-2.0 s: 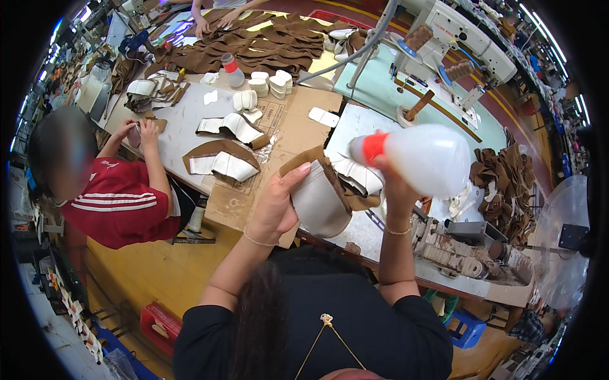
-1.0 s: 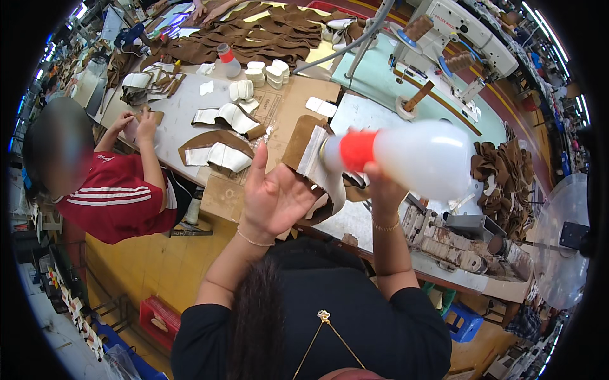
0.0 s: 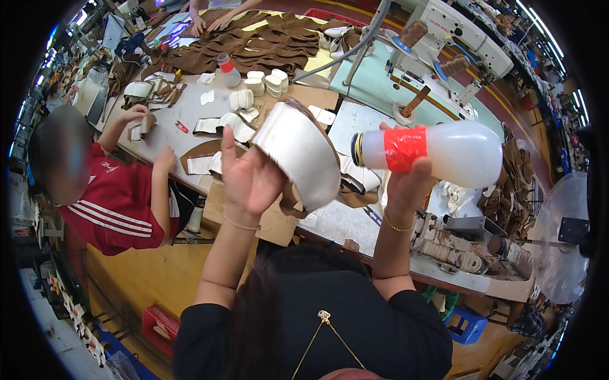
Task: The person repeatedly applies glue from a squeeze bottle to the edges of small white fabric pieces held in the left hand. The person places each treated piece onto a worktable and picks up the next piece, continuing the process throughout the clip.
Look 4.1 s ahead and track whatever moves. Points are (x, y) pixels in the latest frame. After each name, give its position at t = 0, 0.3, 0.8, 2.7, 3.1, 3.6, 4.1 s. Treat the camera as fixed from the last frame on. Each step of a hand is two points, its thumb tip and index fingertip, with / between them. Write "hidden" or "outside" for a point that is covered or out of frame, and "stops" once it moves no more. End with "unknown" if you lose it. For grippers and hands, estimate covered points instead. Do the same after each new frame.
translucent glue bottle with red tape: (430, 153) (420, 151) (414, 133) (409, 164) (423, 149) (409, 162) (398, 139)
brown strip with white fabric lining: (300, 155) (308, 157) (307, 167) (301, 180) (298, 154) (301, 169) (310, 156)
left hand: (234, 136)/(295, 130) (245, 142)/(304, 136) (246, 149)/(304, 140) (251, 164)/(292, 151) (234, 141)/(282, 128) (256, 155)/(294, 143) (262, 153)/(319, 151)
right hand: (418, 160)/(418, 125) (395, 162)/(404, 125) (370, 143)/(395, 116) (355, 183)/(378, 137) (414, 157)/(416, 122) (379, 175)/(402, 127) (365, 147)/(373, 128)

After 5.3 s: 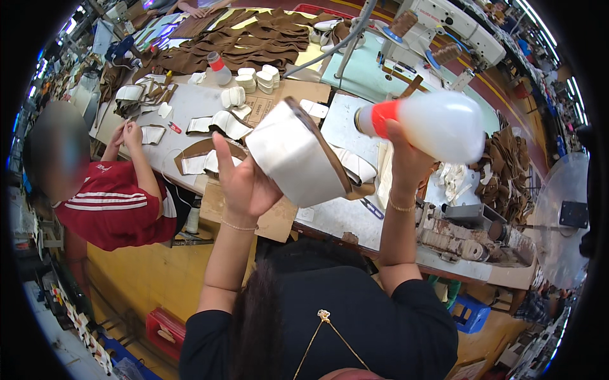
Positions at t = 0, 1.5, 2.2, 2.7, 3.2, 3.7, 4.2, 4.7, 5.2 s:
translucent glue bottle with red tape: (425, 124) (373, 142) (368, 160) (348, 167) (391, 119) (384, 140) (402, 113) (384, 112) (367, 162)
brown strip with white fabric lining: (297, 155) (300, 167) (287, 146) (278, 145) (298, 152) (283, 156) (281, 171) (276, 171) (284, 153)
left hand: (215, 137)/(292, 125) (242, 147)/(310, 141) (217, 150)/(309, 134) (218, 151)/(306, 135) (218, 153)/(296, 138) (233, 148)/(287, 135) (309, 217)/(299, 162) (300, 212)/(291, 163) (237, 144)/(306, 142)
right hand: (382, 122)/(399, 113) (324, 156)/(336, 127) (334, 173)/(329, 136) (294, 183)/(313, 138) (334, 133)/(342, 109) (330, 157)/(348, 126) (369, 121)/(371, 106) (333, 130)/(351, 110) (309, 174)/(321, 142)

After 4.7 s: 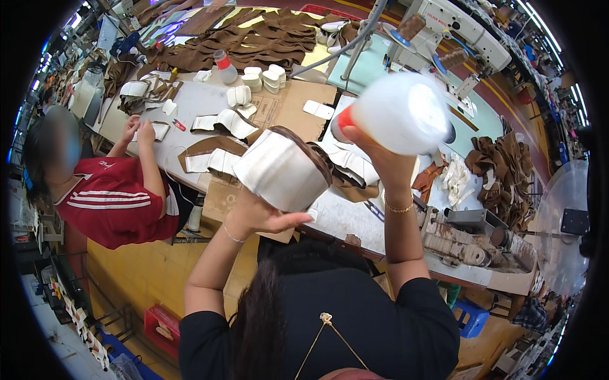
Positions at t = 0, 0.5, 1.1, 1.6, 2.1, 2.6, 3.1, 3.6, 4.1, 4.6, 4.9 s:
translucent glue bottle with red tape: (395, 116) (376, 165) (370, 149) (407, 132) (389, 136) (387, 134) (384, 146) (402, 160) (403, 128) (370, 157) (363, 163)
brown strip with white fabric lining: (284, 171) (292, 153) (283, 146) (298, 156) (295, 171) (296, 177) (298, 164) (300, 157) (301, 161) (297, 154) (294, 150)
left hand: (307, 213)/(299, 163) (245, 143)/(315, 143) (230, 142)/(325, 140) (221, 145)/(309, 132) (243, 140)/(305, 135) (249, 142)/(305, 142) (242, 146)/(301, 138) (240, 146)/(302, 138) (232, 149)/(300, 139) (245, 141)/(323, 143) (237, 139)/(321, 139)
right hand: (343, 132)/(362, 113) (318, 176)/(330, 143) (312, 172)/(322, 138) (368, 135)/(384, 117) (353, 143)/(384, 118) (352, 149)/(366, 116) (346, 151)/(357, 133) (360, 172)/(369, 138) (362, 137)/(376, 124) (325, 167)/(332, 146) (321, 176)/(326, 151)

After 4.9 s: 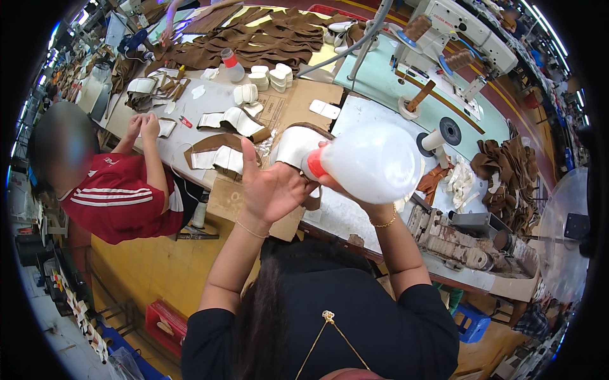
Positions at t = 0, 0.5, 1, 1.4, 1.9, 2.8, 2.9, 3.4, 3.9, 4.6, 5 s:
translucent glue bottle with red tape: (364, 162) (400, 139) (435, 155) (431, 159) (379, 168) (371, 186) (364, 186) (392, 181) (425, 155) (424, 125) (427, 151)
brown strip with white fabric lining: (296, 149) (300, 168) (276, 86) (277, 126) stops
brown strip with white fabric lining: (352, 174) (352, 174) (352, 174) (352, 174) (352, 174) (353, 169) (350, 168) (328, 174) (367, 177) (408, 241) (385, 235)
left hand: (240, 138)/(322, 138) (246, 145)/(319, 150) (243, 47)/(288, 58) (274, 157)/(258, 148) (293, 161)/(287, 153) (328, 172)/(338, 169) (323, 170)/(332, 169) (282, 159)/(308, 161) (313, 169)/(317, 153) (316, 189)/(320, 164) (287, 162)/(330, 159)
right hand: (322, 175)/(328, 151) (358, 149)/(376, 129) (414, 151)/(431, 139) (415, 160)/(421, 154) (374, 166)/(374, 174) (371, 184)/(360, 186) (361, 186)/(355, 188) (388, 180)/(382, 180) (430, 169)/(417, 138) (380, 133)/(392, 119) (390, 154)/(401, 134)

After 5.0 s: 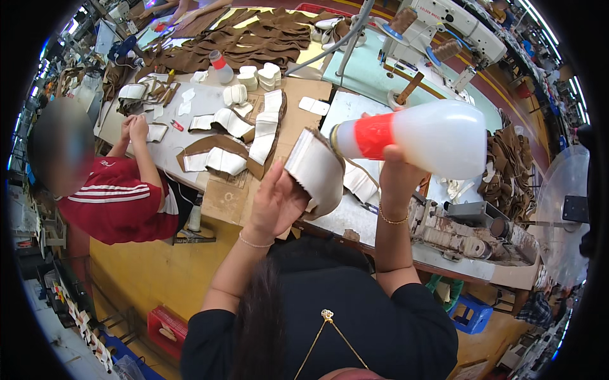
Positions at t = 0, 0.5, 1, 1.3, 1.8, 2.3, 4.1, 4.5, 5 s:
translucent glue bottle with red tape: (414, 138) (389, 149) (396, 163) (406, 152) (437, 129) (428, 131) (401, 129) (414, 139) (407, 142)
brown strip with white fabric lining: (315, 172) (310, 160) (313, 152) (321, 156) (318, 134) (324, 144) (314, 159) (315, 157) (299, 151)
left hand: (274, 157)/(318, 152) (246, 143)/(334, 144) (242, 143)/(318, 137) (249, 140)/(318, 138) (246, 118)/(313, 118) (259, 130)/(320, 130) (248, 135)/(306, 133) (255, 146)/(300, 139) (248, 140)/(297, 135)
right hand: (377, 143)/(387, 123) (342, 163)/(351, 135) (348, 162)/(359, 137) (360, 153)/(383, 125) (419, 126)/(427, 114) (384, 136)/(403, 114) (377, 145)/(396, 121) (374, 132)/(388, 111) (376, 153)/(383, 122)

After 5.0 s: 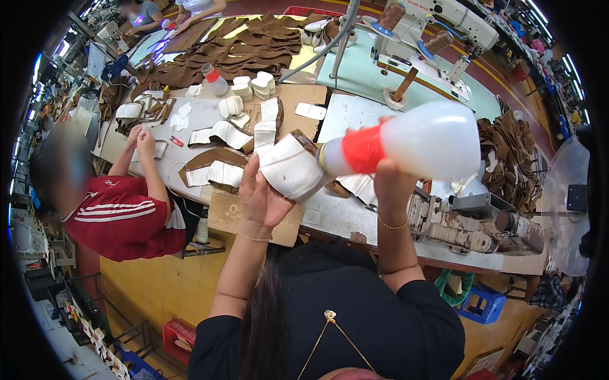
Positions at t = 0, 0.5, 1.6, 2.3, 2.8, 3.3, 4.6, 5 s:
translucent glue bottle with red tape: (404, 145) (406, 126) (434, 155) (402, 130) (409, 133) (389, 124) (420, 137) (403, 126)
brown strip with white fabric lining: (294, 167) (303, 173) (300, 146) (306, 165) (303, 175) (302, 165) stops
left hand: (246, 153)/(295, 144) (247, 149)/(306, 144) (233, 138)/(300, 123) (238, 156)/(304, 142) (247, 148)/(300, 139) (248, 145)/(301, 136) (226, 147)/(292, 132) (232, 157)/(303, 141)
right hand: (373, 160)/(379, 125) (374, 129)/(386, 121) (410, 169)/(421, 125) (356, 143)/(374, 122) (383, 136)/(393, 125) (349, 137)/(366, 119) (380, 139)/(398, 115) (370, 130)/(373, 117)

